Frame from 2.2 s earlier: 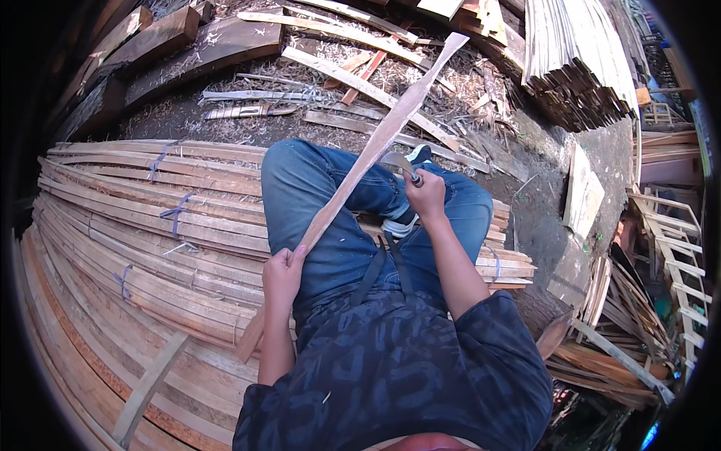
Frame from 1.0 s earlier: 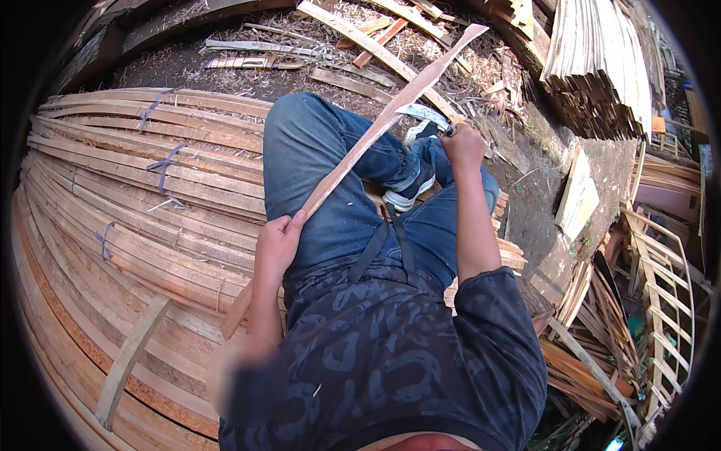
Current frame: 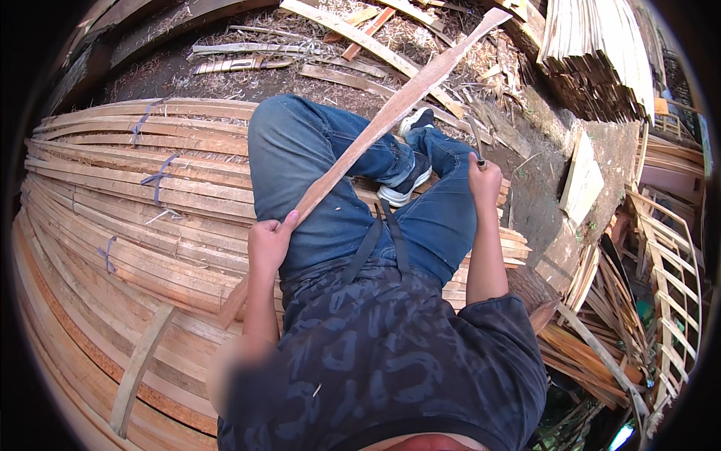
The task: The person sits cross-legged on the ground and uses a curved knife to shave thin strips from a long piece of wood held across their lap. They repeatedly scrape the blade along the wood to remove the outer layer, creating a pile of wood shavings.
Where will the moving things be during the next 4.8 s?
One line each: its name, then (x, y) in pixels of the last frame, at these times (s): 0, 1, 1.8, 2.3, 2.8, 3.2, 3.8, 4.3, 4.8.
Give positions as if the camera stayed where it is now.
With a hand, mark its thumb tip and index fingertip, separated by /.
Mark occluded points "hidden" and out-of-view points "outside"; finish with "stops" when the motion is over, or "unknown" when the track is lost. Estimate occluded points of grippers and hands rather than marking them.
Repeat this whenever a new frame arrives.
long carved wooden stick: (356, 150) (361, 153) (364, 167) (364, 177) (362, 178) (359, 178) (351, 169) (344, 163) (351, 154)
curved knife with dark handle: (477, 142) (386, 182) (423, 158) (487, 137) (393, 167) (473, 149) (375, 182) (440, 143) (372, 163)
left hand: (295, 213)/(279, 242) (301, 213)/(280, 236) (300, 230)/(282, 246) (284, 258)/(264, 275) (285, 235)/(261, 255) (287, 233)/(263, 253) (286, 231)/(264, 253) (290, 225)/(269, 251) (292, 222)/(269, 251)
right hand: (471, 154)/(476, 172) (390, 191)/(403, 198) (424, 177)/(433, 191) (481, 166)/(490, 174) (412, 200)/(419, 185) (474, 182)/(480, 177) (396, 213)/(402, 198) (447, 177)/(455, 168) (390, 195)/(396, 180)

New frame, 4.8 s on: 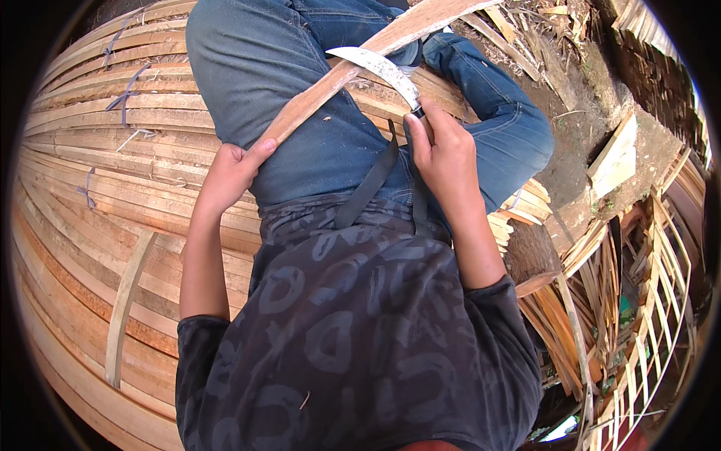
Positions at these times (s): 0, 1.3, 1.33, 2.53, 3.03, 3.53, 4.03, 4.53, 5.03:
long carved wooden stick: (363, 55) (357, 60) (357, 60) (350, 58) (350, 66) (359, 53) (350, 68) (357, 56) (352, 61)
curved knife with dark handle: (390, 72) (519, 68) (492, 67) (374, 74) (581, 131) (380, 73) (493, 70) (385, 71) (414, 55)
left hand: (273, 142)/(244, 179) (274, 138)/(242, 175) (273, 138)/(241, 175) (276, 132)/(245, 172) (276, 133)/(245, 171) (274, 132)/(246, 169) (276, 130)/(244, 168) stops
right hand: (409, 120)/(421, 101) (516, 111)/(524, 106) (494, 111)/(503, 103) (403, 112)/(412, 94) (574, 137)/(575, 135) (410, 108)/(420, 92) (496, 115)/(503, 105) (414, 106)/(423, 88) (434, 97)/(444, 81)

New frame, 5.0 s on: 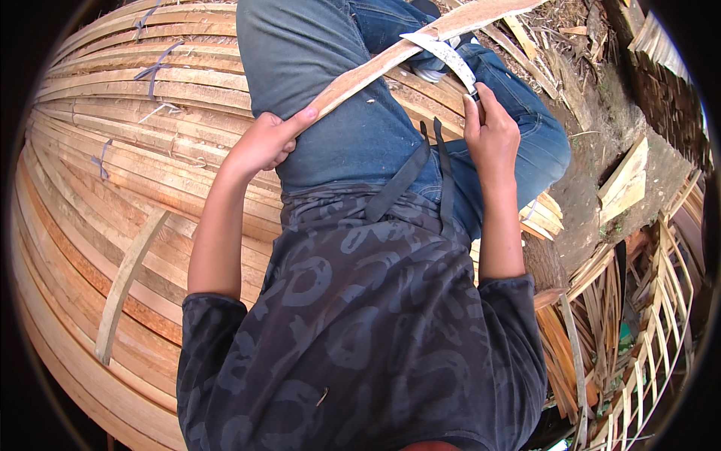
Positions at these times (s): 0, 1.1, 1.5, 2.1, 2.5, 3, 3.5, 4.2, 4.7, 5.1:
curved knife with dark handle: (449, 58) (450, 56) (403, 72) (455, 66) (415, 81) (581, 96) (410, 71) (561, 82) (453, 45) (567, 104)
left hand: (314, 108)/(275, 145) (312, 107)/(273, 142) (311, 106)/(273, 141) (306, 107)/(267, 143) (318, 115)/(286, 154) (310, 114)/(281, 150) (311, 112)/(281, 149) (313, 109)/(279, 146) stops
right hand: (465, 98)/(476, 85) (467, 95)/(477, 83) (443, 104)/(451, 88) (464, 111)/(473, 98) (437, 123)/(446, 106) (574, 118)/(579, 118) (429, 112)/(444, 111) (554, 113)/(552, 120) (468, 81)/(482, 87) (559, 130)/(555, 138)

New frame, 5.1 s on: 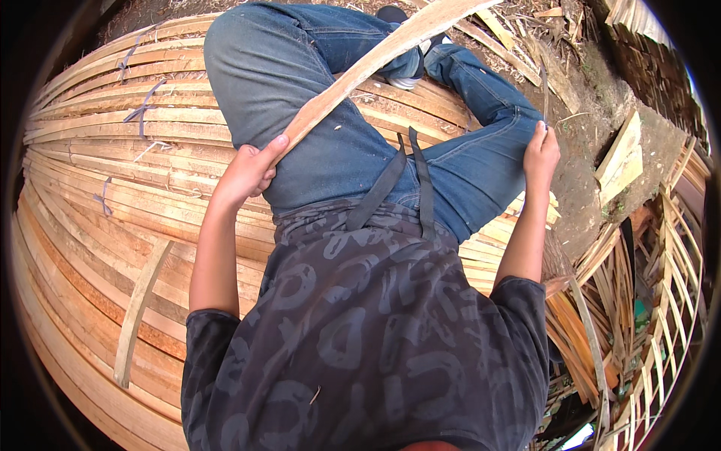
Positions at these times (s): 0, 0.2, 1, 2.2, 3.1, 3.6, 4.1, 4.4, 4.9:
curved knife with dark handle: (545, 92) (426, 80) (381, 79) (386, 78) (560, 88) (368, 90) (577, 89) (530, 104) (376, 75)
right hand: (538, 121)/(537, 129) (439, 116)/(447, 121) (411, 102)/(427, 101) (404, 111)/(416, 106) (551, 106)/(550, 115) (390, 115)/(408, 113) (570, 108)/(569, 118) (519, 127)/(511, 135) (397, 98)/(416, 97)

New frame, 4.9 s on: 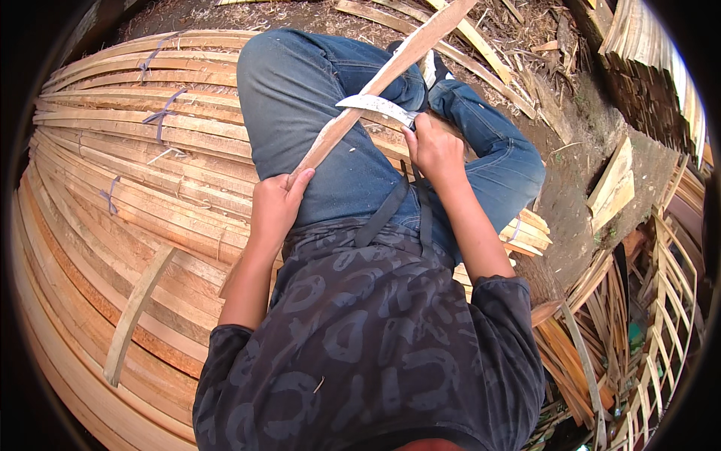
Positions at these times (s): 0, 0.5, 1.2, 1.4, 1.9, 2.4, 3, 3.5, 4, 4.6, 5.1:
long carved wooden stick: (367, 94) (367, 96) (374, 100) (375, 102) (372, 93) (377, 94) (377, 97) (375, 96) (377, 98) (387, 104) (388, 96)
curved knife with dark handle: (386, 108) (378, 110) (392, 87) (410, 87) (384, 106) (397, 92) (459, 75) (395, 92) (372, 106) (431, 82) (453, 94)
left hand: (310, 171)/(294, 194) (315, 166)/(296, 193) (320, 163)/(299, 187) (321, 164)/(300, 189) (320, 162)/(298, 187) (327, 155)/(305, 177) stops
right hand: (404, 130)/(421, 130) (392, 139)/(410, 142) (405, 121)/(422, 125) (419, 114)/(435, 121) (403, 129)/(420, 134) (409, 120)/(425, 124) (458, 101)/(469, 112) (409, 118)/(424, 123) (401, 121)/(419, 125) (442, 107)/(458, 113) (465, 118)/(475, 127)

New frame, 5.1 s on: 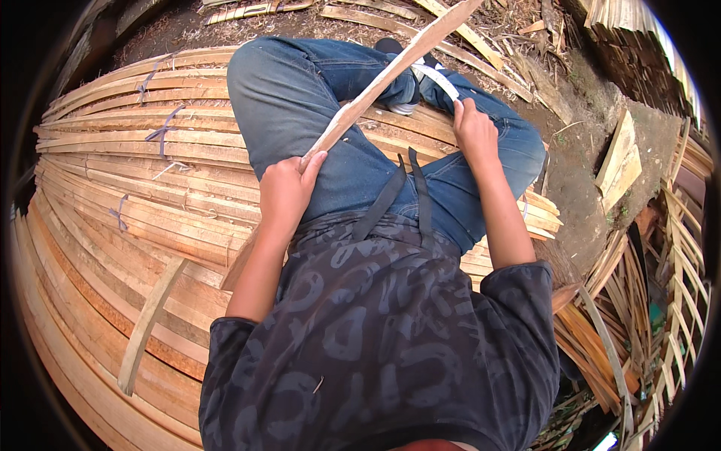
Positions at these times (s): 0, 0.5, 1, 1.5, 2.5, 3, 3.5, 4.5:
long carved wooden stick: (375, 88) (354, 88) (350, 97) (361, 100) (349, 99) (351, 93) stops
curved knife with dark handle: (442, 81) (456, 86) (380, 101) (427, 82) (558, 91) (378, 100) (388, 96) (370, 103)
left hand: (323, 153)/(302, 174) (299, 171)/(280, 185) (289, 166)/(280, 185) (299, 159)/(284, 181) (300, 158)/(284, 182) (301, 156)/(284, 182) (309, 151)/(289, 177) (308, 148)/(290, 178)
right hand: (456, 103)/(468, 112) (447, 121)/(451, 124) (399, 124)/(415, 123) (444, 110)/(458, 116) (550, 114)/(553, 125) (401, 119)/(415, 116) (408, 118)/(423, 116) (400, 121)/(416, 124)

